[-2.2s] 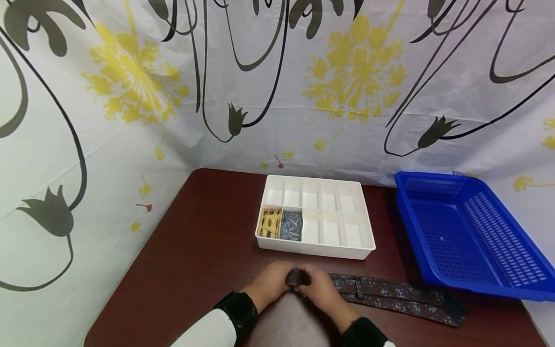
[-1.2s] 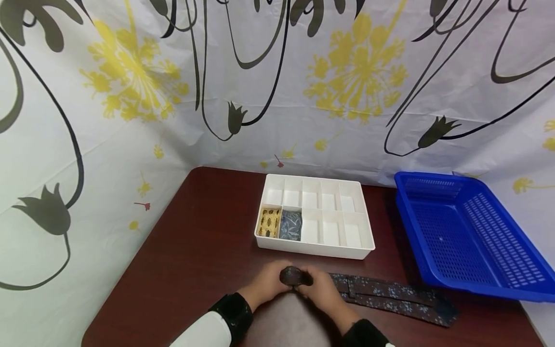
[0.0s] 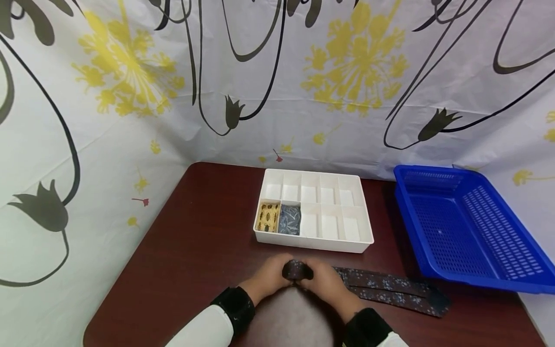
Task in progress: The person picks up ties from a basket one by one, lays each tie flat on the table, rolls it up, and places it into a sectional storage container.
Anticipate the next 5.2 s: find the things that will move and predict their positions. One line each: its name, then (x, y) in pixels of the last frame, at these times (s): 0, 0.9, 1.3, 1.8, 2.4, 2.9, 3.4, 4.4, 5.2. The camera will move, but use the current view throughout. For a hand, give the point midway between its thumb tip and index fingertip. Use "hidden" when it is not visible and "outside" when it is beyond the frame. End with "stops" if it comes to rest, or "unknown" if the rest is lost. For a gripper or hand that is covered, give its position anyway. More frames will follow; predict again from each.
dark brown floral tie: (297, 271) (305, 272) (299, 271) (305, 274) (307, 273) (309, 275) stops
left hand: (296, 278) (300, 277) (299, 278) (301, 280) (305, 277) (305, 281) (310, 277) (309, 277) (313, 279)
right hand: (302, 278) (305, 276) (305, 279) (308, 280) (312, 278) (312, 280) (314, 278) (314, 277) (318, 280)

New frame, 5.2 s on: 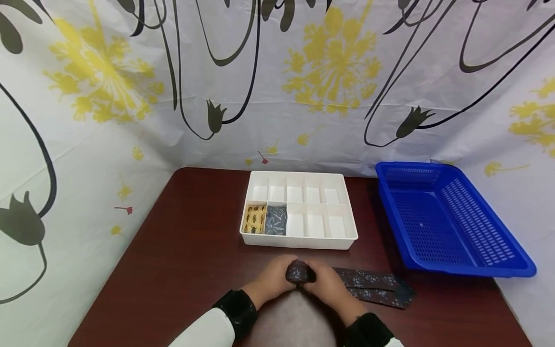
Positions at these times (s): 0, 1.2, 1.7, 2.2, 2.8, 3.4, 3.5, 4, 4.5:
dark brown floral tie: (300, 273) (301, 274) (308, 277) (311, 279) (304, 275) (312, 274) (310, 273) (310, 274) (315, 274)

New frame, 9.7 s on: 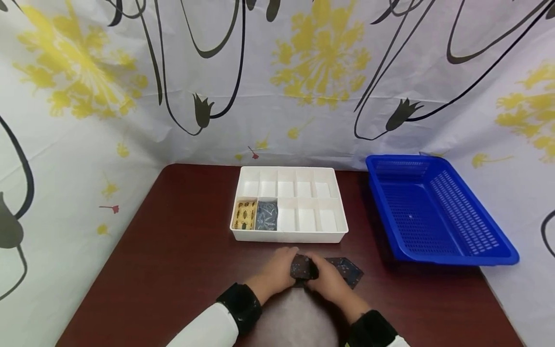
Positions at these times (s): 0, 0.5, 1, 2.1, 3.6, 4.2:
dark brown floral tie: (304, 269) (305, 271) (313, 272) (310, 273) (316, 275) (310, 273)
left hand: (299, 268) (301, 273) (304, 272) (302, 272) (311, 274) (306, 276)
right hand: (309, 271) (309, 274) (308, 272) (310, 273) (316, 277) (318, 279)

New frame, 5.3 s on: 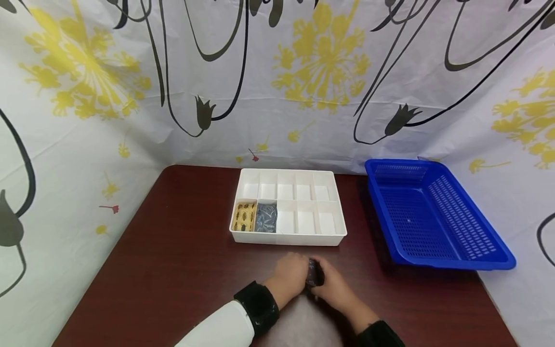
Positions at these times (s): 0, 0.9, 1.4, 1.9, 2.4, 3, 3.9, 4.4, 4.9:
dark brown floral tie: (315, 275) (309, 273) (311, 273) (305, 277) (299, 287) (292, 228) (292, 214) (296, 215) (288, 212)
left hand: (306, 273) (305, 276) (306, 276) (306, 271) (308, 277) (297, 227) (293, 210) (300, 210) (299, 213)
right hand: (315, 276) (314, 276) (312, 274) (311, 277) (296, 281) (342, 221) (346, 216) stops

